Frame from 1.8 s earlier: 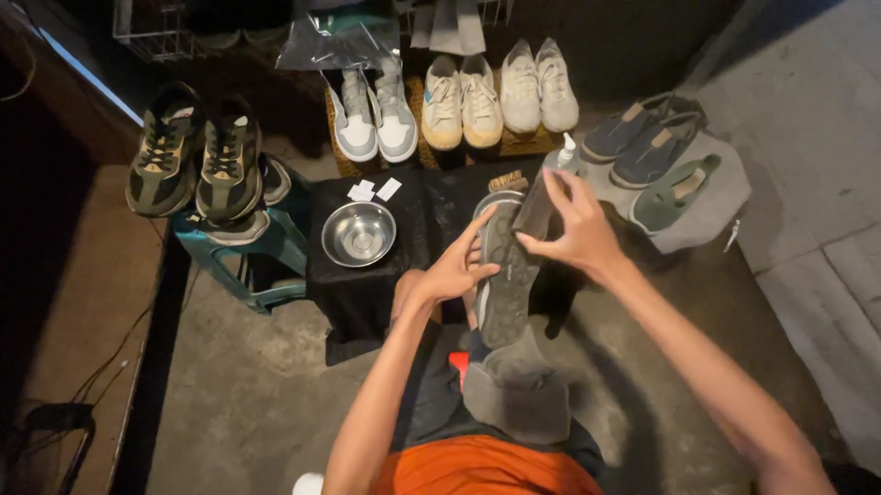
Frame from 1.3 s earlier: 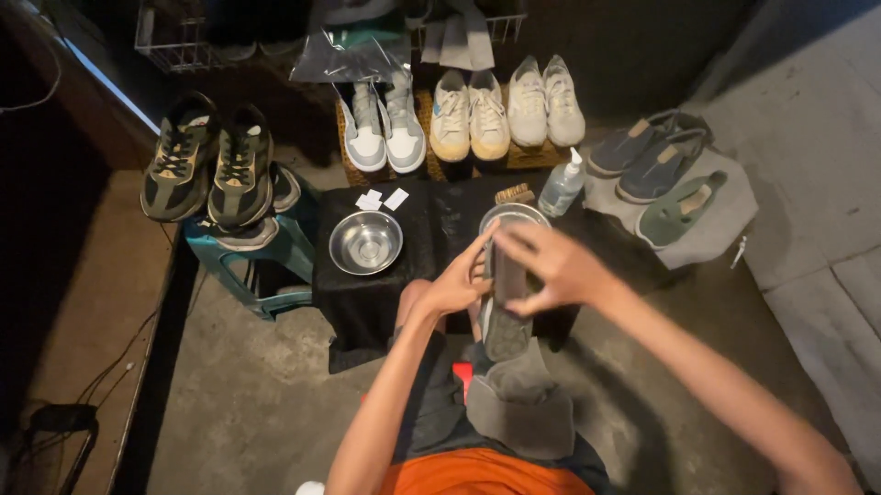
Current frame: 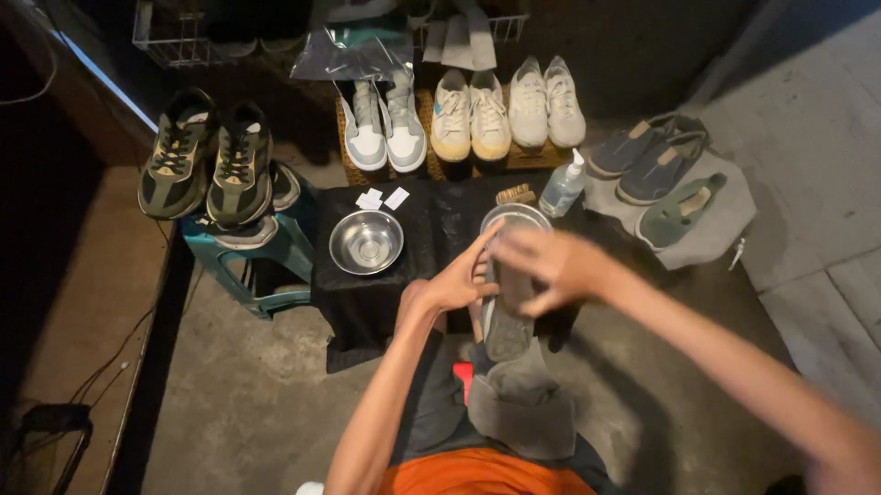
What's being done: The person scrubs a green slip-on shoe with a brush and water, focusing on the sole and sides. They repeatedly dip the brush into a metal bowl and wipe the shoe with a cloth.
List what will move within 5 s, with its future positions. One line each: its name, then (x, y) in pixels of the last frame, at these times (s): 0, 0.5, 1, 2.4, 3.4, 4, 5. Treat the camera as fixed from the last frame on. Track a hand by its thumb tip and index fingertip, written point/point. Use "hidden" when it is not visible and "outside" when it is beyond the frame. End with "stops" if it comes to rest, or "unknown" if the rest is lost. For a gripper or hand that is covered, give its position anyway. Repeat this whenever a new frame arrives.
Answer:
green slip-on shoe: (507, 298) (512, 295) (512, 298) (525, 299) (530, 299) stops
dark rectangular scrub brush: (515, 275) (522, 239) (518, 298) (537, 214) (544, 219) (550, 214) (555, 222)
left hand: (501, 293)/(503, 219) (506, 301)/(508, 217) (504, 295)/(512, 214) (523, 304)/(523, 234) (524, 304)/(526, 228) (522, 306)/(528, 225) (524, 310)/(532, 235)
right hand: (514, 312)/(488, 249) (504, 272)/(514, 199) (515, 329)/(495, 271) (524, 245)/(528, 179) (530, 247)/(534, 180) (536, 245)/(547, 175) (544, 258)/(548, 184)

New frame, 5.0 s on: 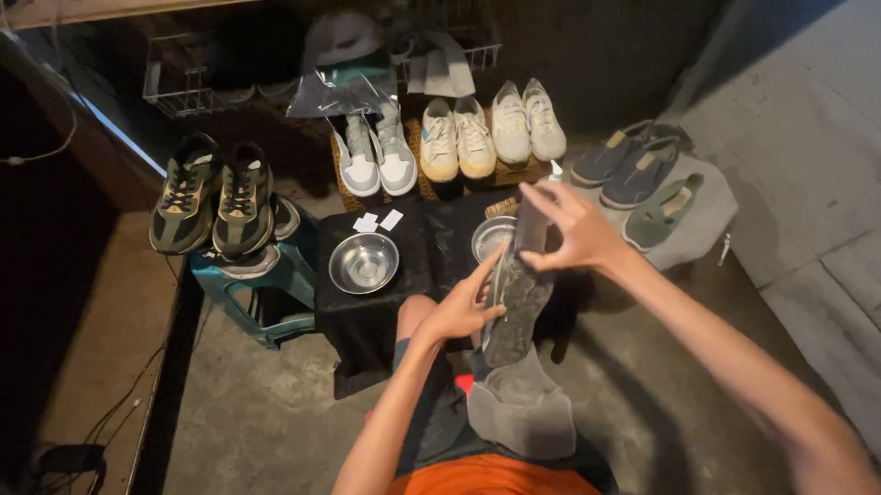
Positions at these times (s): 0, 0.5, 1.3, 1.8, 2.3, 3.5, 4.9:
green slip-on shoe: (518, 302) (506, 303) (512, 301) (506, 296) (503, 299) stops
dark rectangular scrub brush: (531, 224) (514, 292) (521, 231) (507, 310) (516, 256) (506, 299) (507, 283)
left hand: (510, 309)/(511, 237) (497, 304)/(496, 235) (504, 303)/(502, 229) (494, 306)/(498, 233) (501, 303)/(502, 225) (490, 308)/(494, 233) (489, 255)/(490, 234)
right hand: (525, 259)/(521, 190) (513, 327)/(483, 265) (509, 264)/(517, 192) (511, 342)/(484, 290) (505, 293)/(510, 224) (511, 332)/(482, 275) (501, 321)/(497, 253)

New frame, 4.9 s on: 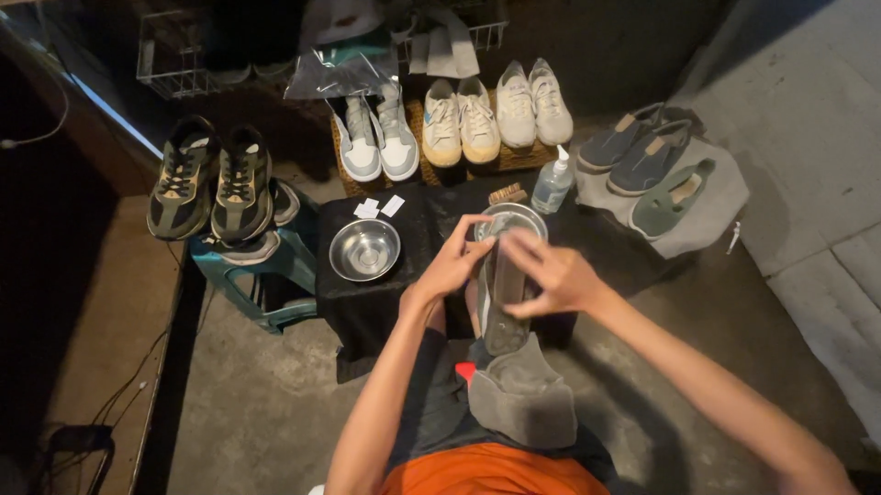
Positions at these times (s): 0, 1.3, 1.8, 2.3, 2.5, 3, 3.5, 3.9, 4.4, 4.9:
dark rectangular scrub brush: (511, 274) (506, 315) (512, 279) (504, 323) (516, 261) (511, 321) (533, 258) (532, 267) (518, 330) (546, 266)
right hand: (504, 312)/(501, 243) (520, 350)/(482, 299) (515, 315)/(498, 249) (512, 354)/(485, 301) (507, 302)/(512, 226) (516, 349)/(496, 296) (519, 300)/(525, 223) (515, 303)/(530, 231) (520, 364)/(500, 309) (535, 305)/(544, 233)

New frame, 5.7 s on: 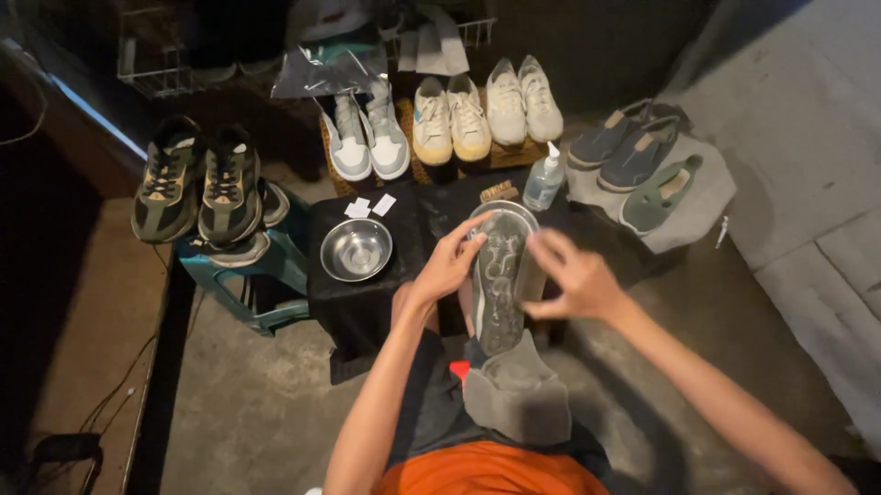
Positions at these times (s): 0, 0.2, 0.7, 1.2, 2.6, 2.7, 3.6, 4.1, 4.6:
dark rectangular scrub brush: (531, 274) (527, 294) (536, 282) (525, 313) (526, 303) (535, 272) (522, 312) (513, 225) (527, 207)
left hand: (483, 241)/(492, 214) (481, 240)/(491, 213) (481, 240)/(492, 213) (479, 240)/(489, 214) (479, 243)/(490, 218) (478, 244)/(489, 220) (472, 240)/(480, 215) (455, 242)/(461, 221) (462, 237)/(469, 215)
right hand: (523, 309)/(524, 240) (528, 332)/(515, 266) (528, 319)/(531, 252) (528, 348)/(516, 288) (525, 335)/(518, 274) (523, 307)/(537, 239) (518, 348)/(512, 281) (498, 243)/(519, 204) (501, 219)/(539, 188)

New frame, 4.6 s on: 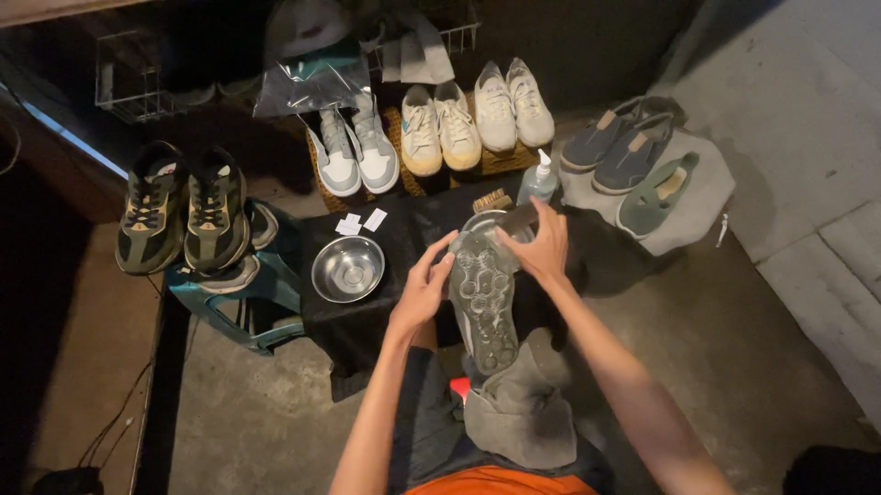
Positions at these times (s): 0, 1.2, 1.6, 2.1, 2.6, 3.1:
dark rectangular scrub brush: (519, 220) (553, 227) (520, 309) (510, 284) (500, 341) (512, 268)
left hand: (452, 258)/(458, 234) (472, 266)/(478, 247) (486, 274)/(483, 232) (484, 280)/(478, 233) stops
right hand: (493, 234)/(530, 199) (536, 236)/(569, 206) (517, 335)/(506, 282) (495, 316)/(505, 249) (508, 374)/(481, 322) (499, 306)/(508, 233)

